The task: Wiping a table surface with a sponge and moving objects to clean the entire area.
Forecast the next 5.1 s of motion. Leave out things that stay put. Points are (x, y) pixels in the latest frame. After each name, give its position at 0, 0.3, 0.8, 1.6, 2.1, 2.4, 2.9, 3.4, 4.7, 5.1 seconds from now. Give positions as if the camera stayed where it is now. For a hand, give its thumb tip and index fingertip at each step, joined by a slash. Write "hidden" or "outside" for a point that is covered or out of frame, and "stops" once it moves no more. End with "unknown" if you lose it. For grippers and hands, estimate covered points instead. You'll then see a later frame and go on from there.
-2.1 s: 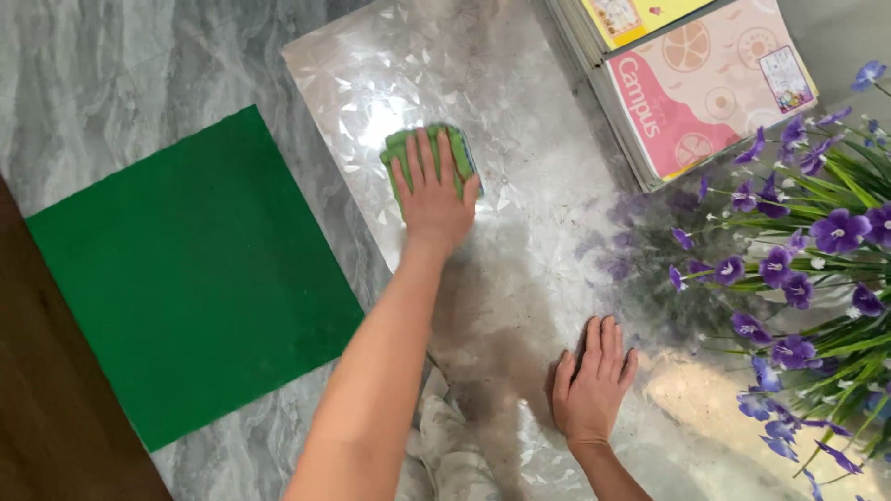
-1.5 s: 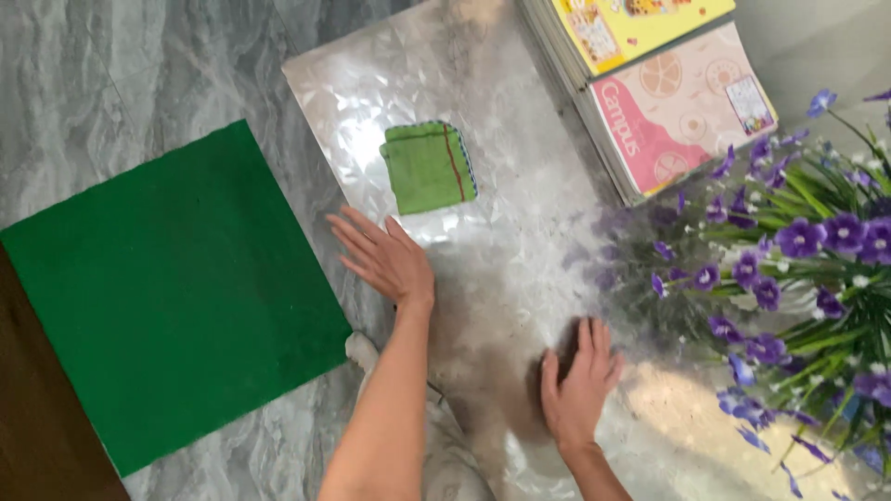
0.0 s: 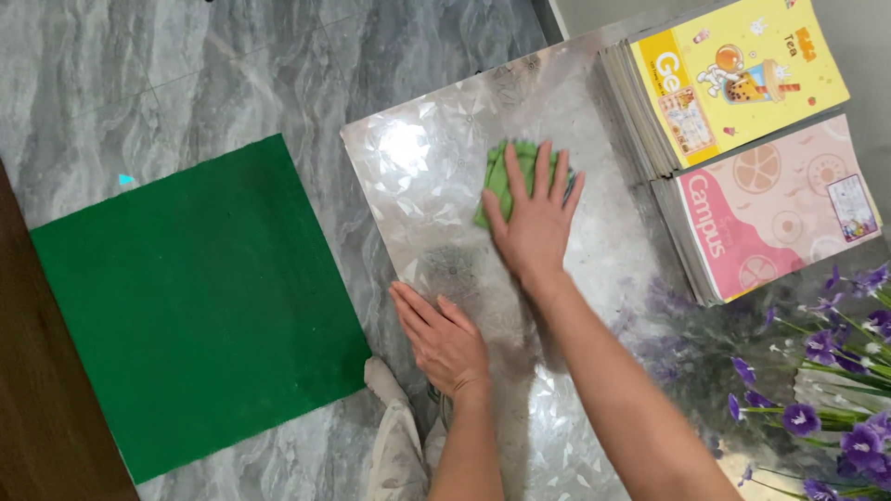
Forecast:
green cleaning cloth: (523, 184) (434, 223) (442, 118) (468, 183) (545, 91) (567, 186) (557, 140) (494, 253) (508, 291) (542, 180)
left hand: (438, 299)/(398, 284) (433, 303)/(396, 284) (433, 303)/(391, 288) (434, 305)/(395, 287) (434, 310)/(408, 278) stops
right hand: (481, 193)/(503, 145) (392, 234)/(398, 185) (399, 130)/(405, 80) (429, 192)/(446, 141) (508, 96)/(537, 48) (536, 187)/(575, 144) (520, 143)/(566, 101) (457, 269)/(475, 216) (477, 308)/(483, 257) (507, 187)/(538, 141)

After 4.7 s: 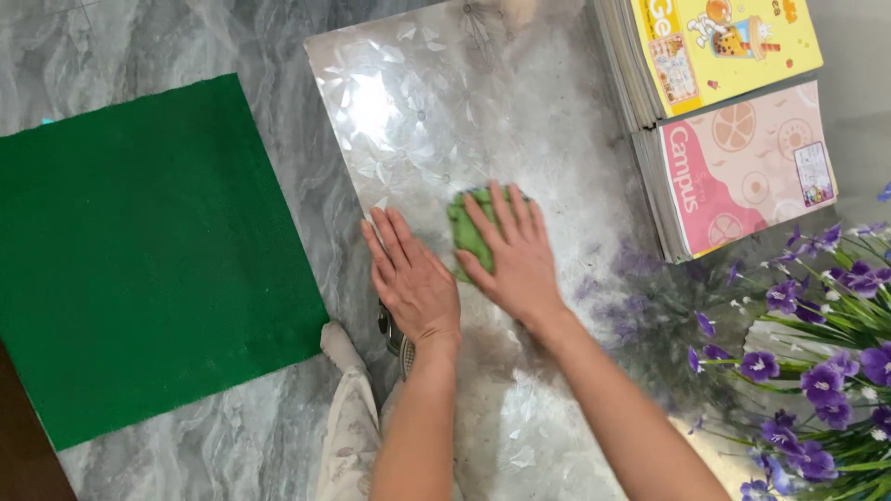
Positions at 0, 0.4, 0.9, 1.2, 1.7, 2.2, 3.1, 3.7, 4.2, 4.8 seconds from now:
green cleaning cloth: (490, 232) (532, 120) (420, 171) (422, 269) (473, 155) (400, 240) (469, 243) (581, 175) (513, 227) (600, 206)
left hand: (415, 243)/(387, 210) (417, 244)/(390, 210) (392, 256)/(356, 231) (380, 306)/(381, 296) (391, 318)/(410, 314) (388, 318)/(406, 324) (385, 311)/(405, 329) (457, 299)/(420, 268) (491, 306)/(478, 263) (489, 306)/(475, 265)
right hand: (457, 248)/(467, 193) (496, 123)/(531, 75) (375, 188)/(386, 131) (396, 296)/(386, 244) (430, 165)/(455, 113) (370, 263)/(364, 207) (428, 249)/(451, 199) (547, 175)/(586, 133) (473, 238)/(497, 192) (564, 206)/(601, 164)

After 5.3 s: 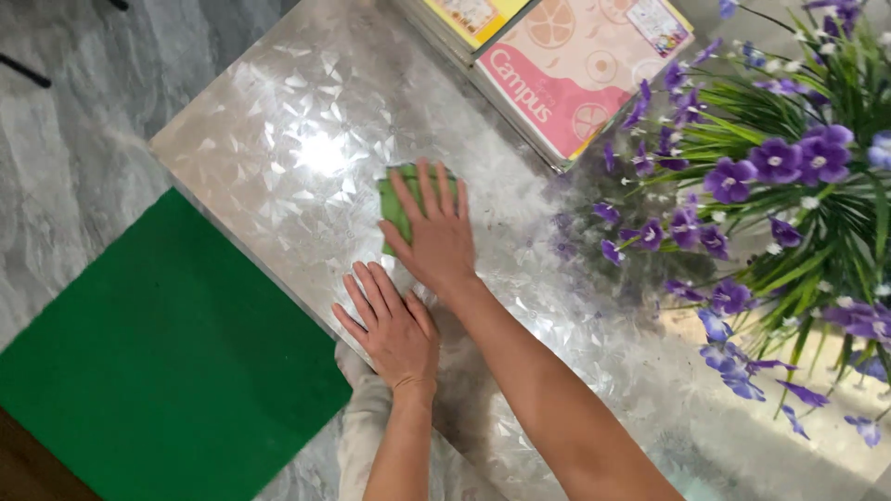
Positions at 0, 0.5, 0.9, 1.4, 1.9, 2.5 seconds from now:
green cleaning cloth: (418, 206) (506, 194) (451, 322) (525, 207) (447, 348) (554, 222)
left hand: (409, 293)/(375, 265) (413, 286)/(376, 260) (406, 301)/(373, 264) (420, 240)/(360, 211) (434, 262)/(349, 215) (438, 284)/(351, 212)
right hand: (380, 223)/(391, 173) (463, 197)/(496, 155) (420, 313)/(459, 281) (494, 186)/(543, 166) (407, 328)/(457, 305) (528, 202)/(580, 190)

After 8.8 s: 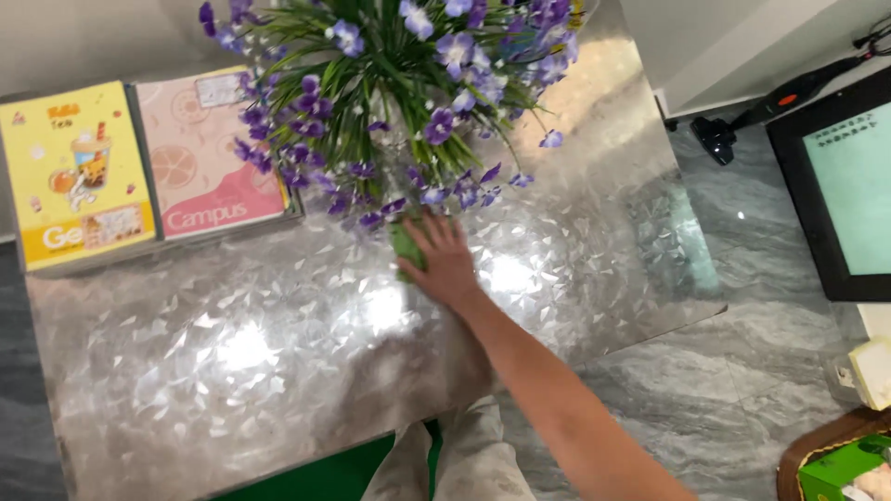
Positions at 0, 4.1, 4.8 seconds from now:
green cleaning cloth: (422, 244) (636, 179) (520, 221)
right hand: (392, 263)/(399, 218) (613, 177)/(644, 155) (496, 236)/(507, 194)

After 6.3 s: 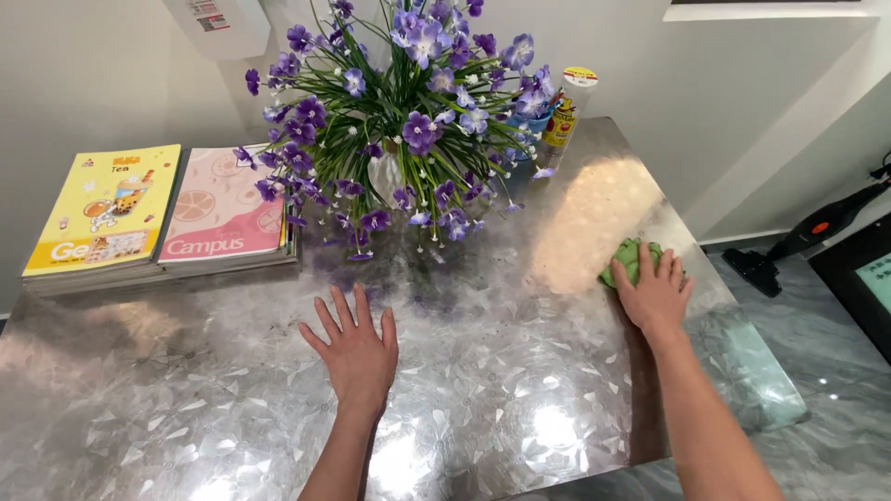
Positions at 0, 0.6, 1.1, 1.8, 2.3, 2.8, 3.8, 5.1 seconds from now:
green cleaning cloth: (633, 266) (447, 304) (572, 255) (504, 286) (459, 254) (526, 262) (471, 253) (479, 240)
left hand: (387, 314)/(357, 286) (386, 314)/(356, 291) (386, 315)/(355, 291) (52, 194)/(20, 139) unknown
right hand: (611, 260)/(642, 240) (420, 320)/(439, 276) (542, 257)/(568, 231) (473, 294)/(499, 262) (424, 268)/(445, 231) (502, 273)/(525, 240) (441, 262)/(463, 233) (450, 244)/(471, 221)

